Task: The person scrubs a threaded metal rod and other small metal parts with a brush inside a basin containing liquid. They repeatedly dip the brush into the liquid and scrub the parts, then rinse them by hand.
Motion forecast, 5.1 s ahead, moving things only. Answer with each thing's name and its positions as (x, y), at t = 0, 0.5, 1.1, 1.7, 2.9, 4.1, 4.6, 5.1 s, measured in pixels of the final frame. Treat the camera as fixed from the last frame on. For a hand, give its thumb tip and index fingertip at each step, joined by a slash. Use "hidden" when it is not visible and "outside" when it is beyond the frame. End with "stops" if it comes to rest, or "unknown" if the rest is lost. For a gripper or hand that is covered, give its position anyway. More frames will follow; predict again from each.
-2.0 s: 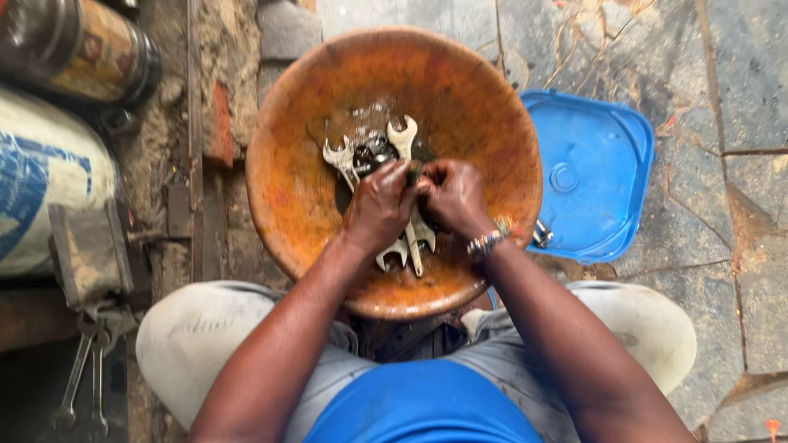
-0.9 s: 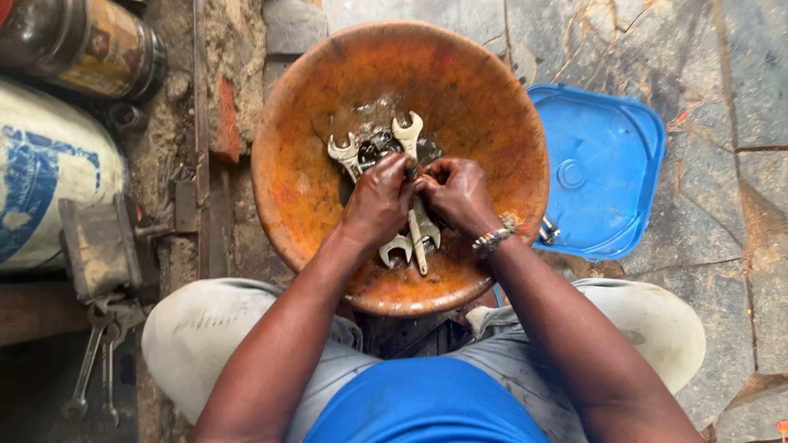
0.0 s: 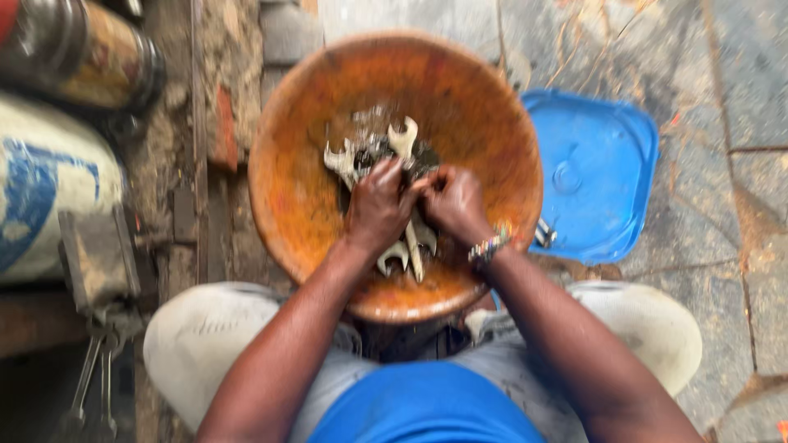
dark threaded metal rod: (408, 181) (386, 162) (411, 182) (419, 185) (410, 205) (419, 200) (420, 198) (411, 195)
thin small metal scraping tool: hidden hidden (450, 158) (446, 161) (426, 189) (434, 180) hidden hidden
left hand: (424, 180)/(404, 177) (401, 159)/(401, 168) (394, 159)/(407, 154) (428, 197)/(427, 170) (445, 202)/(419, 203) (442, 187)/(424, 194) (446, 193)/(438, 195) (438, 185)/(424, 192)
right hand: (422, 184)/(426, 184) (431, 173)/(432, 179) (435, 165)/(429, 165) (447, 160)/(441, 160) (437, 190)/(432, 181) (440, 185)/(433, 176) (441, 189)/(430, 179) (442, 179)/(437, 170)

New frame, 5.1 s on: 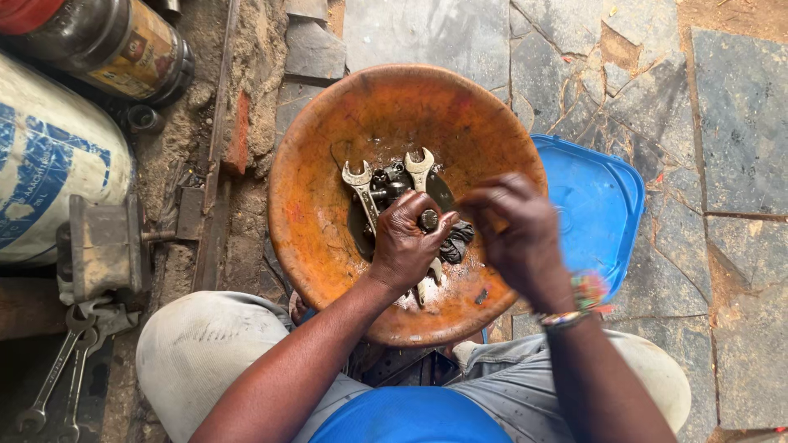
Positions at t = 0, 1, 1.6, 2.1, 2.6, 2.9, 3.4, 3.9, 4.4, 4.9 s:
dark threaded metal rod: (428, 221) (426, 222) (431, 222) (432, 221) (435, 209) (428, 198) stops
thin small metal scraping tool: hidden hidden hidden hidden (470, 185) (455, 198) (465, 192) (453, 198) (454, 194) (456, 189)
left hand: (456, 215)/(441, 220) (439, 221)/(431, 218) (451, 222)/(438, 217) (451, 226)/(438, 219) (438, 214)/(443, 199) (443, 203)/(437, 184) (442, 204)/(433, 197) (438, 202)/(432, 197) (439, 205)/(434, 201) (440, 205)/(445, 201)
right hand: (463, 211)/(461, 202) (451, 220)/(441, 208) (449, 219)/(450, 211) (443, 210)/(456, 215) (462, 192)/(467, 196) (466, 206)/(467, 194) (463, 194)/(465, 186) (455, 203)/(458, 191) (454, 209)/(460, 195) (460, 201)/(466, 189)

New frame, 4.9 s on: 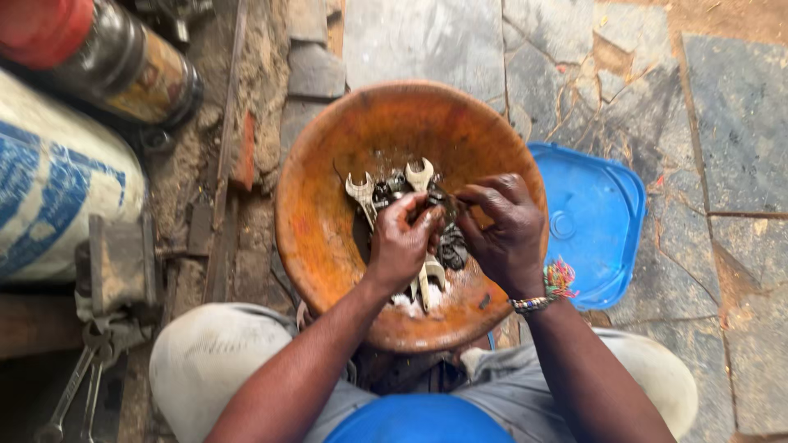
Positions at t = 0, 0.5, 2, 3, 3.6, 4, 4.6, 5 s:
dark threaded metal rod: (425, 209) (426, 230) (417, 244) stops
left hand: (439, 213)/(444, 209) (434, 209)/(447, 205) (417, 206)/(436, 192) (419, 196)/(436, 194) (420, 199)/(436, 198) (418, 200)/(436, 201) (412, 198)/(434, 201) (411, 199)/(437, 201)
right hand: (458, 207)/(462, 196) (454, 206)/(458, 194) (454, 213)/(457, 200) (454, 205)/(457, 192) (450, 217)/(451, 204) (446, 217)/(450, 203) (450, 215)/(452, 203) (440, 215)/(444, 201)

